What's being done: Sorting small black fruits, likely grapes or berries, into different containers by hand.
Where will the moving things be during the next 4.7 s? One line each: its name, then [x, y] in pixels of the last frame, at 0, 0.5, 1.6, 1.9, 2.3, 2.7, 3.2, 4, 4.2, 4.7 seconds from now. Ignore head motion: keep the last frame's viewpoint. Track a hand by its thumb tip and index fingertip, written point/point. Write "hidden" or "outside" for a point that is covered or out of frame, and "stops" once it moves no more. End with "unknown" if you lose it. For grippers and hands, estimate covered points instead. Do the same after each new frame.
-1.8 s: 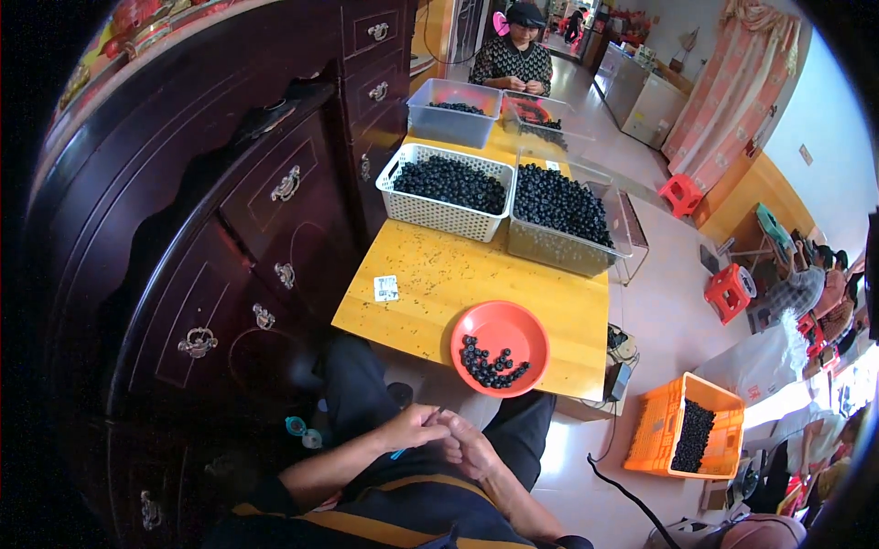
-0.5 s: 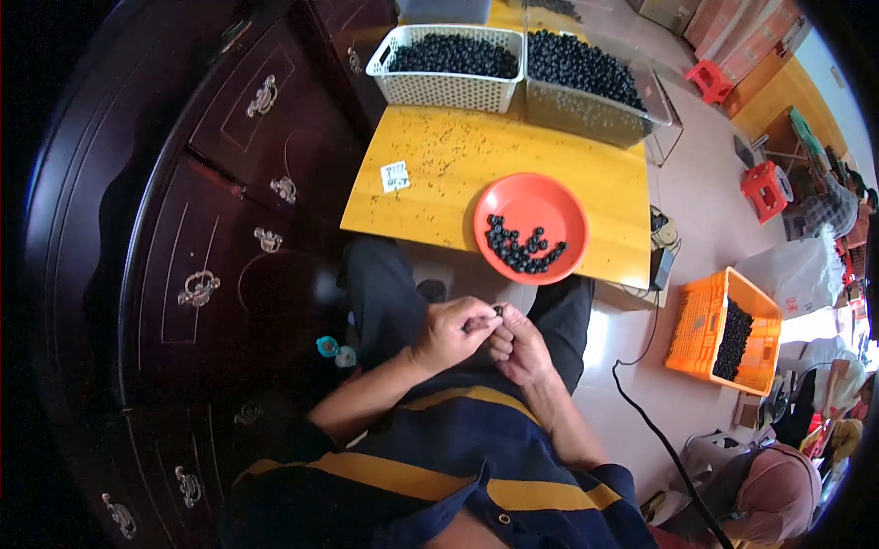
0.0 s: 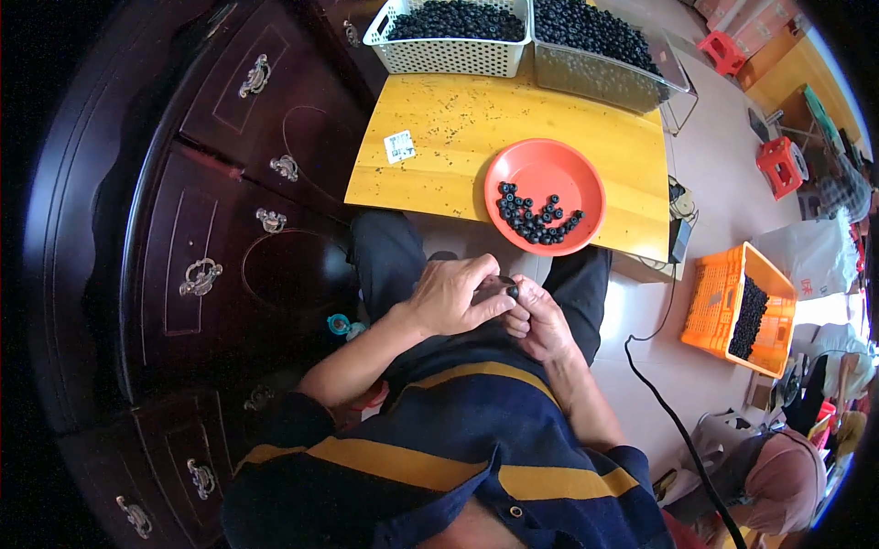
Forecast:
small knife with blue handle: [492, 283] [498, 285] [478, 251] [424, 69] [486, 292] [493, 301] [483, 287] [483, 288] [480, 287] [489, 278]
left hand: [513, 300]/[490, 281] [512, 305]/[488, 287] [479, 261]/[466, 246] [459, 89]/[435, 85] [495, 304]/[492, 285] [501, 309]/[503, 292] [502, 291]/[504, 277] [508, 288]/[510, 275] [507, 285]/[509, 276] [511, 298]/[492, 279]
right hand: [527, 283]/[513, 287] [522, 288]/[510, 288] [509, 284]/[495, 289] [513, 282]/[497, 283] [521, 275]/[494, 275] [517, 278]/[493, 275] [514, 281]/[500, 282] [520, 282]/[511, 289] stops

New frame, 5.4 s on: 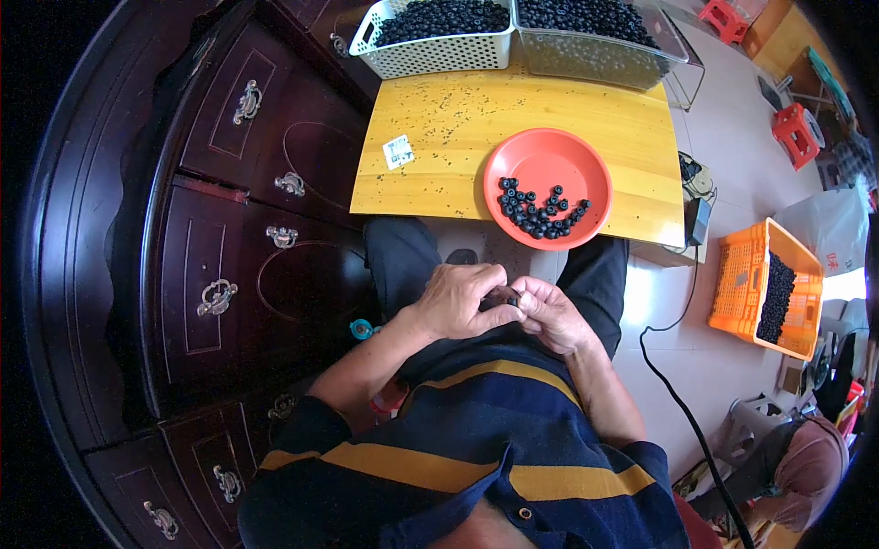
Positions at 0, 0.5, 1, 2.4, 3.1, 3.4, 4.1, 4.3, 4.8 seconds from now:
small knife with blue handle: [497, 295] [501, 298] [498, 283] [442, 310] [497, 286] [495, 279] [493, 282] [498, 284] [507, 287]
left hand: [523, 315]/[493, 292] [520, 315]/[496, 295] [526, 303]/[502, 281] [518, 315]/[519, 295] [519, 284]/[518, 275] [517, 282]/[522, 273] [518, 281]/[519, 264] stops
right hand: [525, 294]/[513, 297] [519, 294]/[513, 299] [534, 280]/[522, 286] [529, 268]/[499, 273] [527, 278]/[511, 279] [532, 270]/[513, 274] [539, 263]/[522, 274] stops

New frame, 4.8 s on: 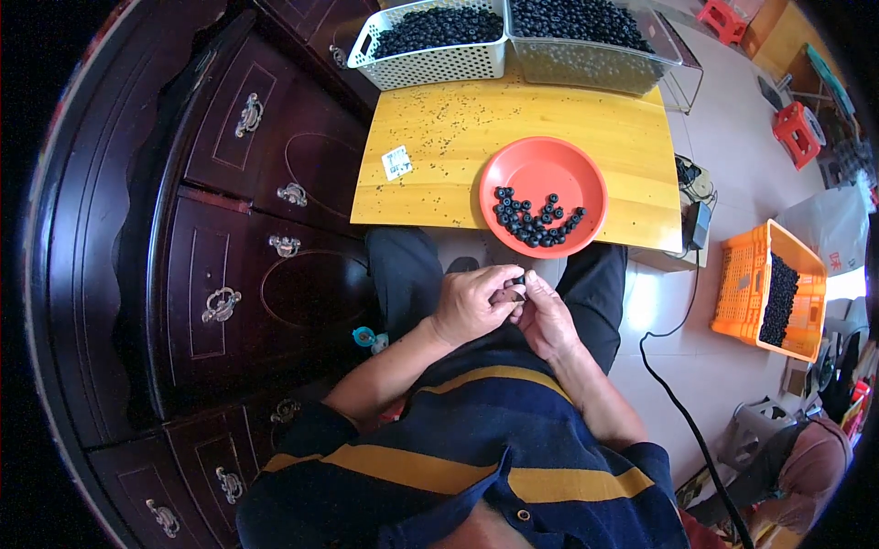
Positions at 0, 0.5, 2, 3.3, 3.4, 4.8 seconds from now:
small knife with blue handle: [503, 295] [505, 297] [505, 285] [506, 289] [506, 289] [444, 139]
left hand: [517, 290]/[518, 273] [518, 293]/[512, 283] [527, 306]/[497, 287] [529, 296]/[529, 270] [529, 296]/[530, 271] [460, 154]/[450, 136]
right hand: [532, 272]/[518, 284] [536, 272]/[523, 283] [529, 286]/[514, 292] [544, 275]/[522, 279] [544, 275]/[520, 279] [559, 248]/[559, 238]

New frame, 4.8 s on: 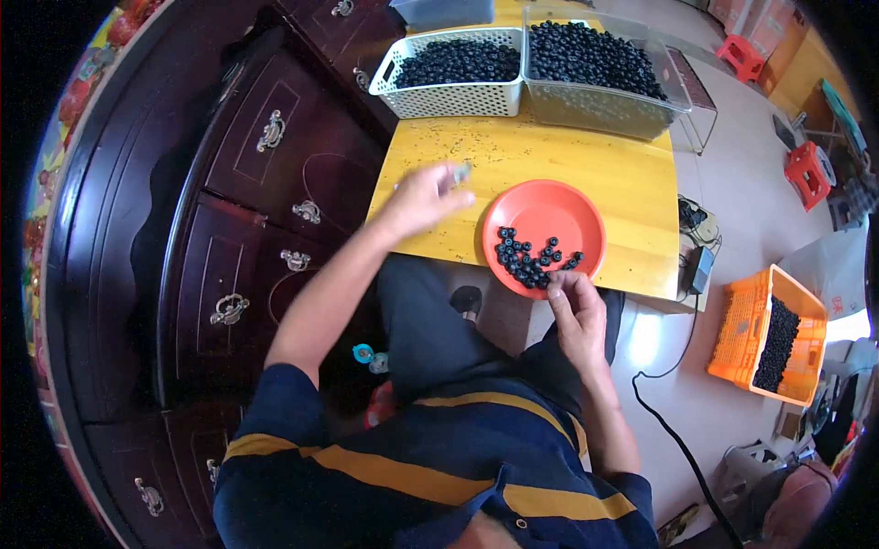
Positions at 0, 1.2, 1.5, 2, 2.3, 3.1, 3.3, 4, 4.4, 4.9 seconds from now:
red plastic bowl: [544, 239] [547, 242] [545, 244] [544, 244] [544, 234] [567, 230] stops
small knife with blue handle: [455, 177] [469, 289] [469, 291] [468, 292] [477, 299] [517, 307] [528, 327] [516, 329] [508, 317] [511, 320]
handful of small black fruits: hidden hidden hidden hidden hidden [564, 341] [556, 341] [541, 351] hidden hidden
left hand: [468, 194]/[461, 175] [498, 255]/[494, 231] [495, 253]/[496, 232] [493, 254]/[496, 233] [498, 252]/[499, 233] [532, 322]/[534, 308] [538, 340]/[542, 319] [528, 338]/[532, 321] [531, 336]/[533, 334] [528, 340]/[517, 317]
right hand: [553, 291]/[555, 282] [542, 279]/[555, 274] [538, 276]/[551, 274] [538, 253]/[552, 257] [614, 224]/[598, 239] [580, 318]/[566, 312] [572, 313]/[547, 306] [547, 321]/[528, 322] [545, 329]/[532, 339] [551, 328]/[536, 335]

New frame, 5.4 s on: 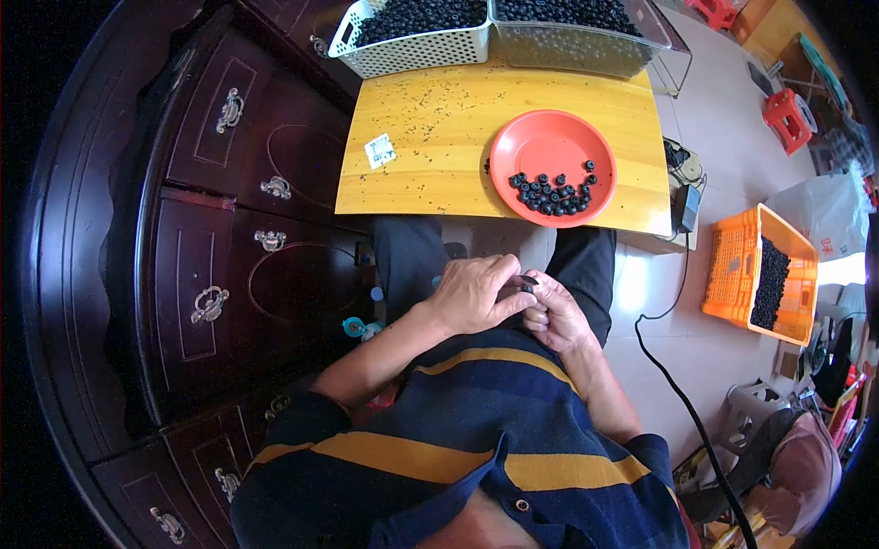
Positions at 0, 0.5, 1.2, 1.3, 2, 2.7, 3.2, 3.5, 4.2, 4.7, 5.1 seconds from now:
small knife with blue handle: [516, 281] [517, 291] [484, 249] [453, 163] [513, 294] [493, 280] [494, 272] [496, 264] [499, 264] [511, 273] [514, 272]
left hand: [533, 300]/[511, 279] [528, 301]/[504, 288] [480, 255]/[468, 244] [456, 183]/[442, 175] [516, 303]/[514, 284] [510, 282]/[511, 273] [515, 282]/[516, 272] [518, 283]/[517, 278] [517, 282]/[514, 276] [528, 292]/[504, 274] [528, 287]/[505, 272]
right hand: [540, 278]/[529, 285] [534, 280]/[531, 289] [526, 274]/[514, 279] [527, 276]/[514, 276] [528, 270]/[503, 271] [527, 273]/[511, 279] [535, 265]/[521, 278] [534, 267]/[522, 280] [533, 265]/[522, 281] [532, 271]/[523, 278] [532, 269]/[530, 276]

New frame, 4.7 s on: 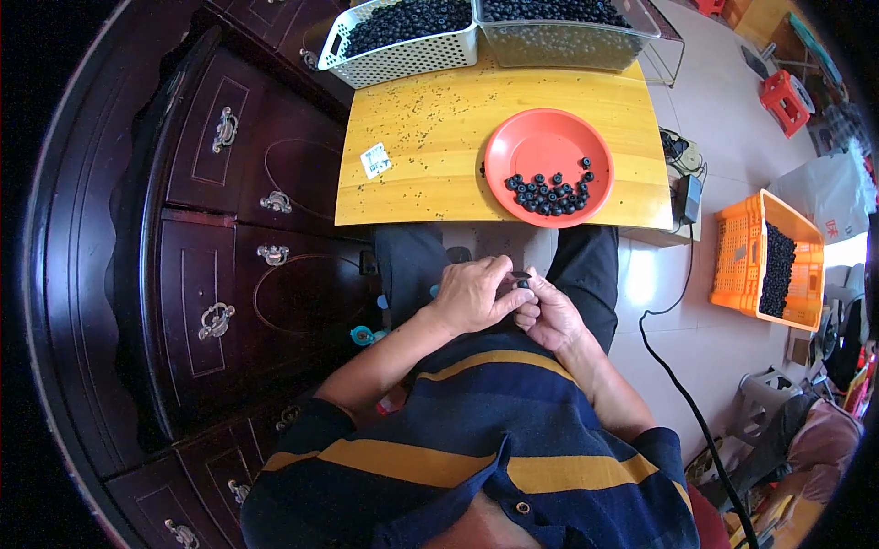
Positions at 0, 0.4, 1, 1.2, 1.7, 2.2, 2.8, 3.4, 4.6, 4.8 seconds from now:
small knife with blue handle: [512, 276] [515, 274] [517, 277] [513, 270] [516, 274] [510, 266] [512, 268] [430, 133] [498, 274] [499, 277]
left hand: [530, 294]/[505, 277] [530, 289]/[506, 275] [532, 288]/[507, 277] [531, 285]/[504, 271] [528, 287]/[504, 273] [526, 280]/[504, 269] [523, 281]/[513, 266] [451, 149]/[433, 124] [511, 290]/[501, 272] [511, 291]/[502, 273]
right hand: [534, 272]/[525, 280] [534, 270]/[532, 277] [533, 263]/[528, 279] [536, 263]/[526, 276] [533, 264]/[526, 278] [535, 258]/[526, 274] [532, 262]/[521, 275] [524, 275]/[507, 270] [520, 273]/[508, 285] [520, 271]/[508, 285]

